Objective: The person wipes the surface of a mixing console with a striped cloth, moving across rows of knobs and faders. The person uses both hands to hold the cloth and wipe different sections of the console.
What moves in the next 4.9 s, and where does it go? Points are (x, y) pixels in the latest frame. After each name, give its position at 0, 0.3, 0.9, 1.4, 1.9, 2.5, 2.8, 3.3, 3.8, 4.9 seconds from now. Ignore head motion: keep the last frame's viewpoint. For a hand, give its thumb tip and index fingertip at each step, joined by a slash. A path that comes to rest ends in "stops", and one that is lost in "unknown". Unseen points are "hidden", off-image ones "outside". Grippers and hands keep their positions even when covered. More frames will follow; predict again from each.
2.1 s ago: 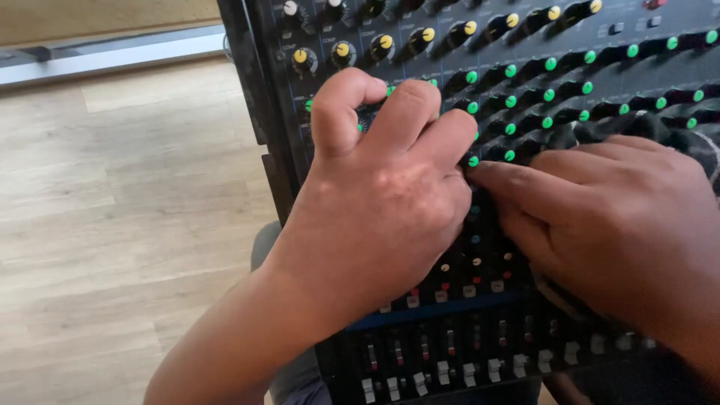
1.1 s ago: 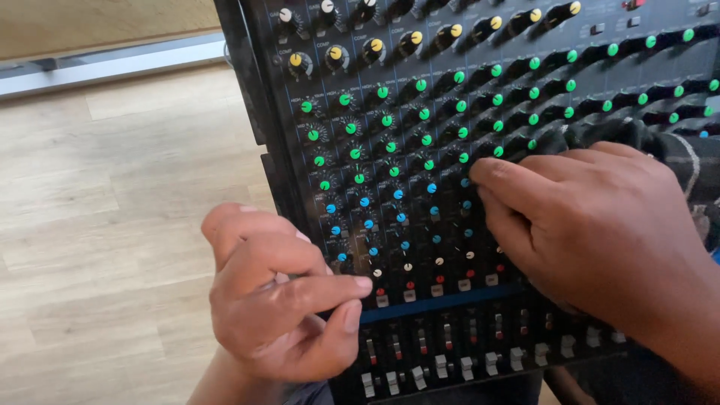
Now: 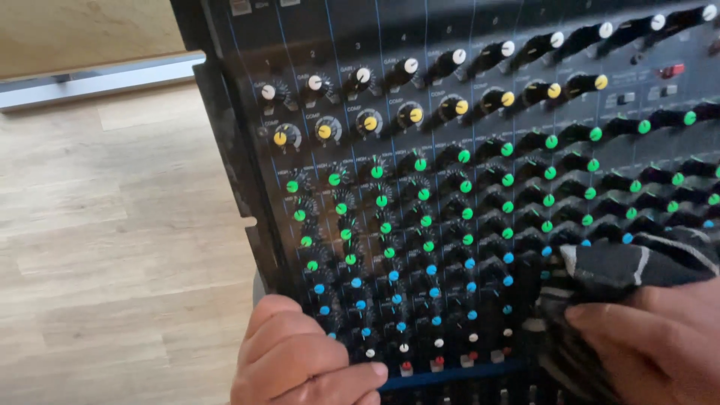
dark striped cloth: (624, 281) (621, 284) (663, 273) outside outside outside outside (719, 359) (714, 370) hidden
left hand: (389, 384)/(388, 368) (386, 348)/(360, 384) (378, 379)/(368, 381) (458, 323)/(459, 296) (441, 318)/(419, 326) (447, 311)/(423, 312) (456, 309)/(436, 300) (454, 330)/(436, 312) (454, 327)/(438, 313) (461, 293)/(442, 252)
right hand: (589, 328)/(573, 306) (595, 322)/(571, 306) (556, 297)/(544, 290) (487, 299)/(461, 286) (479, 289)/(465, 278) (483, 300)/(472, 287) (484, 278)/(466, 239) (490, 285)/(466, 250) (497, 294)/(475, 251) unknown

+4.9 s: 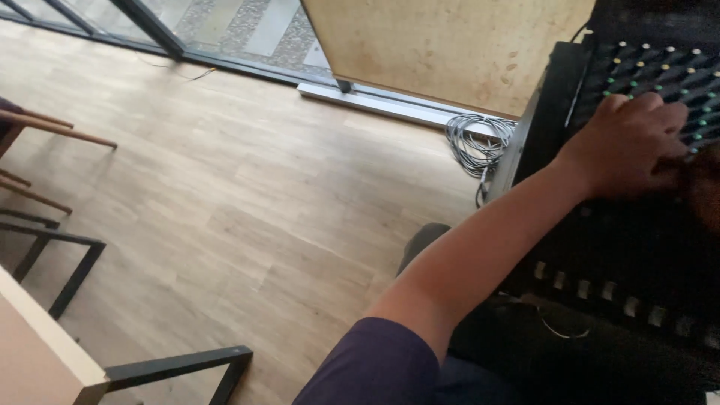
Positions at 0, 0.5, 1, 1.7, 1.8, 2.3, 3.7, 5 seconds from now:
left hand: (681, 177)/(670, 160) (679, 176)/(667, 165) (672, 163)/(674, 156) (662, 127)/(673, 133) (659, 129)/(673, 132) (655, 130)/(671, 124) (652, 135)/(669, 126) (689, 143)/(700, 129)

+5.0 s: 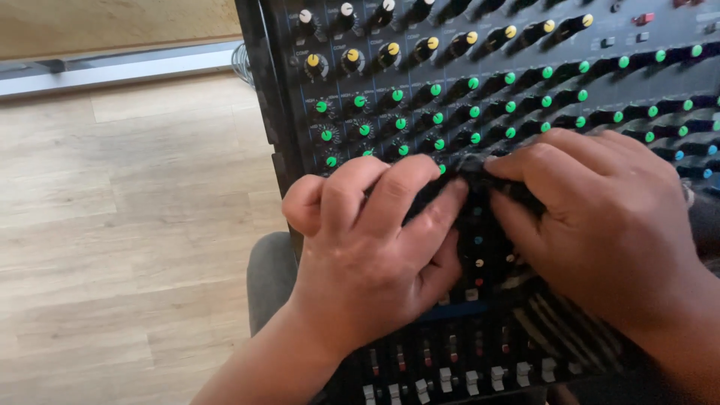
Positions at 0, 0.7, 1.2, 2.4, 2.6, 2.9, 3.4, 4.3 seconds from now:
dark striped cloth: (551, 298) (557, 302) (559, 298) (561, 310) (564, 311) (568, 311) (565, 306) (560, 301)
left hand: (451, 222)/(459, 184) (470, 219)/(456, 175) (468, 219)/(455, 178) (477, 238)/(455, 190) (472, 238)/(456, 188) (474, 241)/(455, 197) (450, 246)/(434, 217) (373, 207)/(360, 206)
right hand: (490, 184)/(499, 174) (503, 205)/(488, 175) (503, 206)/(488, 180) (515, 219)/(494, 189) stops

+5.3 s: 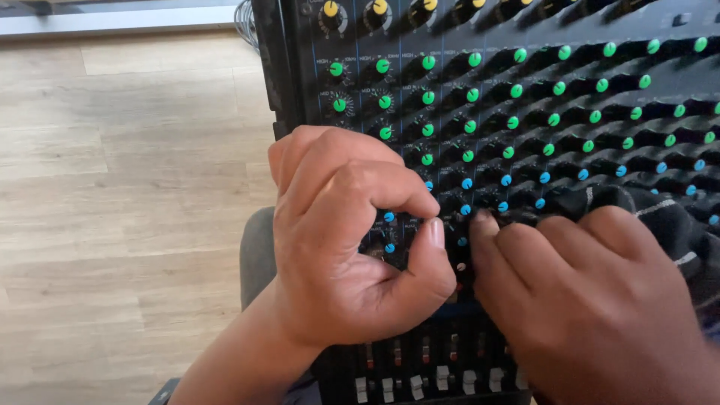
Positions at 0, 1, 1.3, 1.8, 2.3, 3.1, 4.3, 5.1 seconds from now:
dark striped cloth: (641, 225) (594, 278) (585, 292) (586, 329) (662, 225) outside (631, 285) (612, 261)
left hand: (429, 214)/(422, 211) (418, 206)/(421, 199) (412, 196)/(417, 197) (424, 197)/(425, 196) (431, 207)/(438, 197) (411, 232)/(432, 226) (423, 202)/(430, 203) (430, 178)/(423, 184)
right hand: (475, 245)/(484, 227) (636, 205)/(600, 180) (588, 224)/(564, 209) (516, 241)/(502, 217) (504, 253)/(526, 267) (522, 267)/(481, 233) (616, 322)/(579, 302) (557, 296)/(543, 285)

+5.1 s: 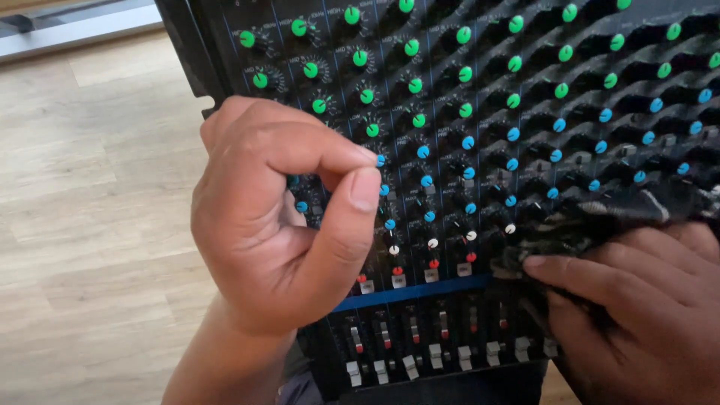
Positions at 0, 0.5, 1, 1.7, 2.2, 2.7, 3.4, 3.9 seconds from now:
dark striped cloth: (608, 231) (634, 211) (646, 313) (667, 353) outside outside (719, 338) (708, 329)
left hand: (365, 167)/(358, 175) (386, 193)/(379, 202) (367, 215)/(363, 225) (349, 252)/(350, 269) (352, 241)/(355, 261) (358, 227)/(359, 243) (358, 230)/(360, 244) (271, 206)/(325, 174)
right hand: (548, 273)/(532, 263) (496, 259)/(464, 245) (494, 273)/(470, 243) (481, 301)/(479, 274) (527, 337)/(522, 286) (554, 348)/(538, 302) (519, 345)/(508, 319) (517, 343)/(507, 320)

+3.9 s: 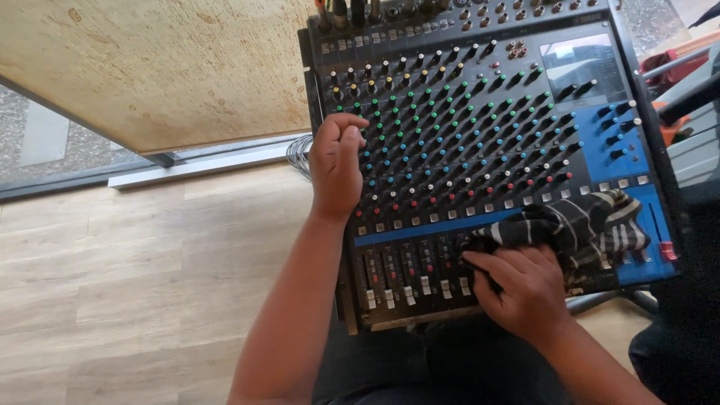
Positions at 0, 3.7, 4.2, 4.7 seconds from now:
dark striped cloth: (568, 227) hidden hidden (477, 155)
left hand: (348, 130)/(365, 128) (358, 76)/(327, 98) (357, 84)/(326, 102) (339, 64)/(327, 75)

